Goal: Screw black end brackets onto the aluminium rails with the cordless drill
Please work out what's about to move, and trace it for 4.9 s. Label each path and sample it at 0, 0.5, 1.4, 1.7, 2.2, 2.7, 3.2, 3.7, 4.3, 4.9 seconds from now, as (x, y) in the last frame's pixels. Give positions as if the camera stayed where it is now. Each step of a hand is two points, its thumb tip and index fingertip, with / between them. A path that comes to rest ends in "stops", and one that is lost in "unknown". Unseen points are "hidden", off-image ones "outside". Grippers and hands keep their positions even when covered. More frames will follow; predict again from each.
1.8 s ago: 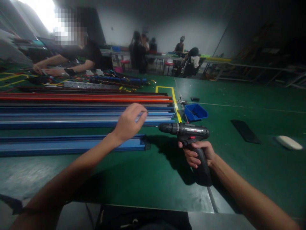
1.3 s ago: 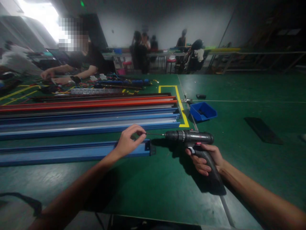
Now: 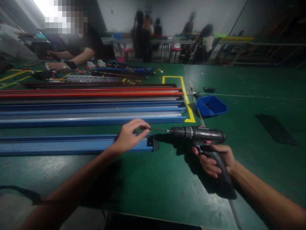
black cordless drill: (204, 136) (218, 129) (210, 132) (208, 132) (207, 133) (206, 134) stops
left hand: (149, 131)/(149, 130) (153, 142)/(155, 129) (151, 151)/(152, 135) (153, 151)/(153, 135) (153, 151)/(153, 135) (153, 151)/(154, 135) (154, 151)/(157, 132) (154, 151)/(154, 136) stops
right hand: (209, 145)/(197, 152) (222, 139)/(210, 143) (214, 146)/(205, 147) (213, 148)/(204, 149) (212, 148)/(203, 150) (210, 148)/(202, 150) (211, 149)/(202, 150) (211, 149)/(197, 150) (209, 149)/(202, 152) (205, 152)/(201, 152)

